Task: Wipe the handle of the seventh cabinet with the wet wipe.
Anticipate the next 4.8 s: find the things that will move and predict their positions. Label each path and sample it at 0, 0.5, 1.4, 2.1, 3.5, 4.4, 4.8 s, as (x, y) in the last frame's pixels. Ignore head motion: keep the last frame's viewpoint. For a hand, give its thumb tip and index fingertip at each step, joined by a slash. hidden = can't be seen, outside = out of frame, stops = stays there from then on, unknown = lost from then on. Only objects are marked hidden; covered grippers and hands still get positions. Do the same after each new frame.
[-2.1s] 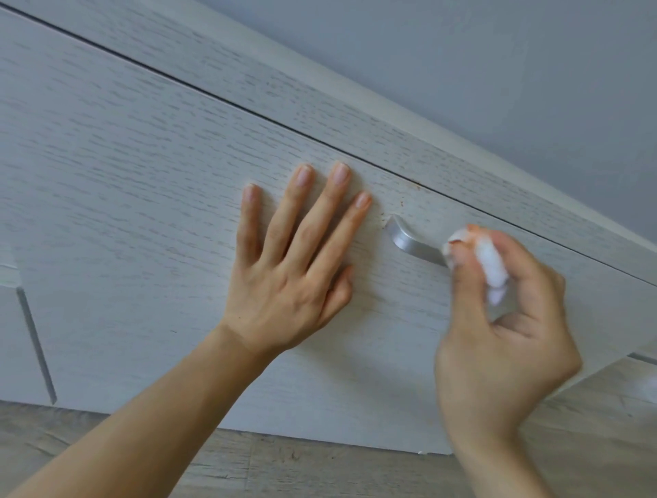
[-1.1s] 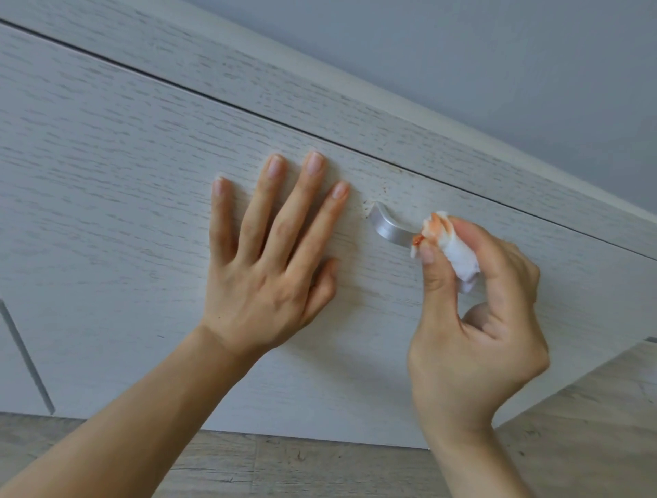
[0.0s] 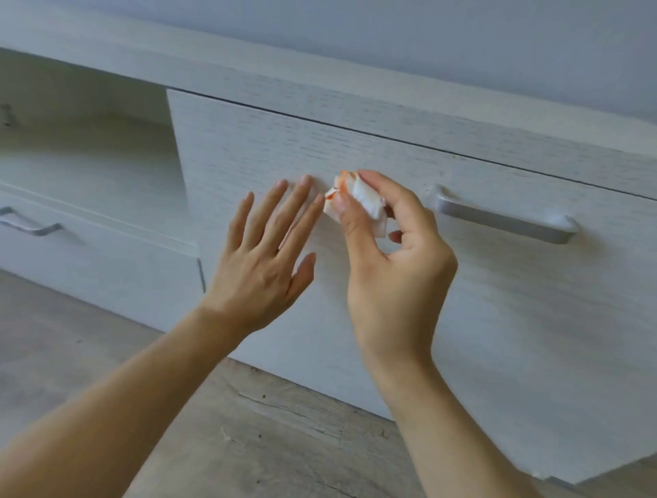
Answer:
crumpled white wet wipe with orange stains: (359, 199) (147, 216) (36, 223) (40, 230) (42, 244) (46, 231) (33, 235)
left hand: (312, 246)/(313, 188) (67, 250)/(75, 205) outside outside/(5, 209) (3, 253)/(2, 205) stops
right hand: (343, 190)/(355, 170) (128, 208)/(132, 210) (32, 216)/(25, 218) (32, 230)/(45, 219) (43, 240)/(36, 248) (50, 225)/(44, 215) (45, 228)/(29, 212)

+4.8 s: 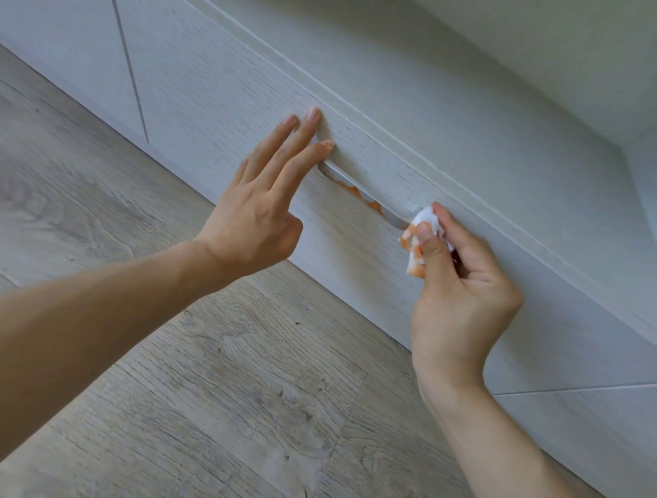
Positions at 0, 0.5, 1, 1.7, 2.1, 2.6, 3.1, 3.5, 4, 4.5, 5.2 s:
crumpled white wet wipe with orange stains: (422, 236) (414, 212) (409, 218) (393, 204) (376, 214) (382, 211) (363, 201) (361, 199) (353, 192) (336, 169) (322, 170)
left hand: (280, 211)/(320, 138) (280, 211)/(321, 139) (281, 210)/(317, 140) (278, 213)/(318, 138) (275, 212)/(316, 138) (272, 210)/(319, 137) (280, 211)/(321, 135) (295, 212)/(318, 135) (290, 211)/(318, 135) (282, 209)/(315, 136) (274, 201)/(315, 134)
right hand: (430, 223)/(449, 203) (417, 221)/(426, 197) (411, 214)/(409, 199) (399, 205)/(401, 190) (383, 211)/(384, 195) (385, 212)/(389, 197) (368, 199)/(370, 186) (362, 192)/(368, 178) (354, 188)/(360, 172) (344, 168)/(340, 149) (332, 173)/(336, 154)

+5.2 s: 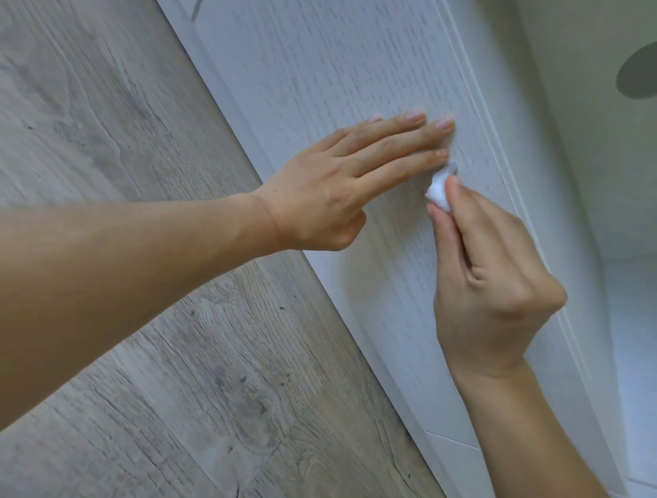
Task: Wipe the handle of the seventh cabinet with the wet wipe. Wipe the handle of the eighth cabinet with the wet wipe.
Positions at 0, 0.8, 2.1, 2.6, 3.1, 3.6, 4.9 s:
crumpled white wet wipe with orange stains: (439, 192) (441, 202) (442, 180) (449, 173) (483, 280) (452, 323) hidden
left hand: (343, 186)/(432, 139) (333, 181)/(419, 122) (332, 178)/(414, 122) (329, 178)/(412, 122) (328, 184)/(415, 125) (335, 175)/(459, 143) unknown
right hand: (453, 202)/(466, 183) (459, 207)/(463, 184) (446, 173)/(450, 158) (437, 155)/(430, 160) (470, 275)/(466, 258) (481, 290)/(452, 314) unknown

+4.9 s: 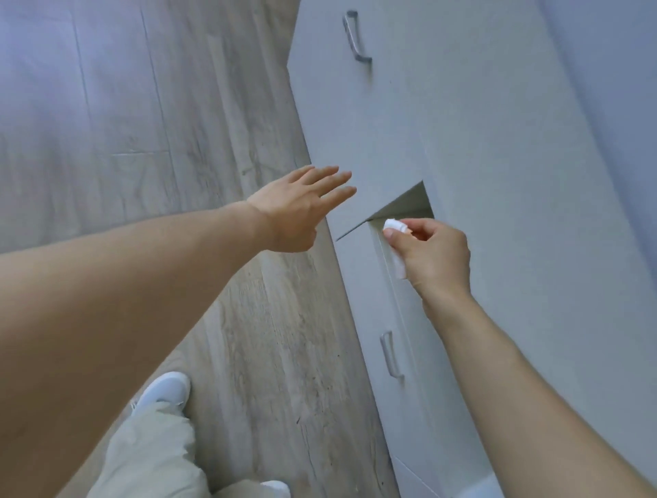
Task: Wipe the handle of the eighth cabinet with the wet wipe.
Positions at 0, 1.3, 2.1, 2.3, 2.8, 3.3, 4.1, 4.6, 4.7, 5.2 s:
crumpled white wet wipe with orange stains: (397, 234) (366, 33) (368, 63) (364, 59) (360, 58) (358, 58) (367, 73) (352, 42) (352, 46) (349, 39)
left hand: (310, 216)/(354, 176) (305, 21)/outside (343, 65)/(358, 17) (347, 59)/(358, 13) (355, 48)/(360, 13) stops
right hand: (386, 222)/(395, 223) (360, 30)/(368, 30) (368, 57)/(378, 55) (362, 54)/(376, 49) (357, 59)/(367, 52) (356, 59)/(363, 54) (370, 65)/(378, 61) (351, 44)/(358, 40) (352, 46)/(358, 41) (350, 36)/(356, 32)

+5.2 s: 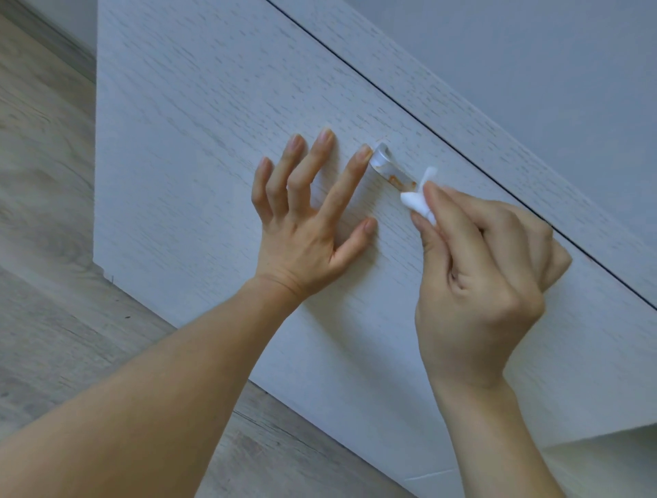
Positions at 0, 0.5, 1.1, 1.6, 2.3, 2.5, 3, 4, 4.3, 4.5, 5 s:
crumpled white wet wipe with orange stains: (419, 201) (425, 190) (420, 186) (406, 176) (396, 169) (383, 155) (404, 182) (380, 173) (393, 167) (432, 204) (425, 199)
left hand: (371, 207)/(355, 144) (372, 205)/(356, 143) (353, 211)/(356, 148) (358, 212)/(358, 149) (355, 212)/(357, 150) (352, 210)/(353, 145) (348, 211)/(350, 144) (341, 215)/(339, 145) (340, 217)/(339, 145) (334, 219)/(338, 148) (349, 224)/(358, 149)
right hand: (435, 196)/(434, 183) (427, 182)/(423, 170) (426, 176)/(428, 171) (415, 166)/(424, 147) (411, 170)/(414, 152) (394, 148)/(401, 136) (422, 150)/(412, 157) (382, 104)/(382, 145) (374, 125)/(375, 158) (418, 171)/(419, 177) (423, 174)/(425, 167)

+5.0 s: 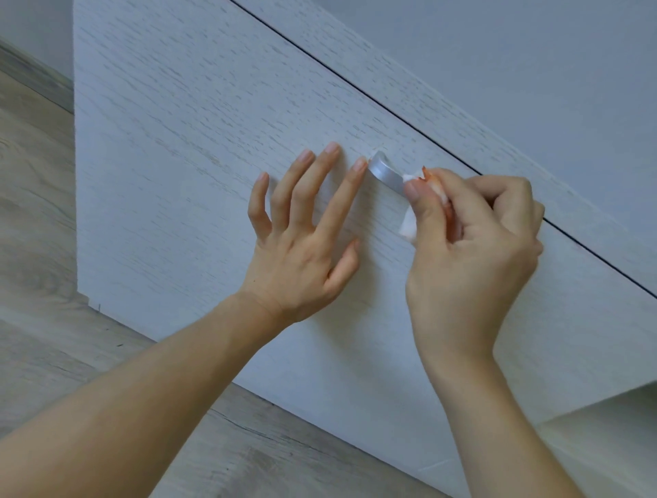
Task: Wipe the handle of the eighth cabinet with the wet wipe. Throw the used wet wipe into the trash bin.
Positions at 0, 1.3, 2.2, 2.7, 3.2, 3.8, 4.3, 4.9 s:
crumpled white wet wipe with orange stains: (426, 202) (469, 57) hidden hidden hidden hidden outside outside
left hand: (349, 231)/(354, 158) (317, 164)/(350, 96) unknown
right hand: (423, 179)/(423, 172) (474, 52)/(472, 28) unknown

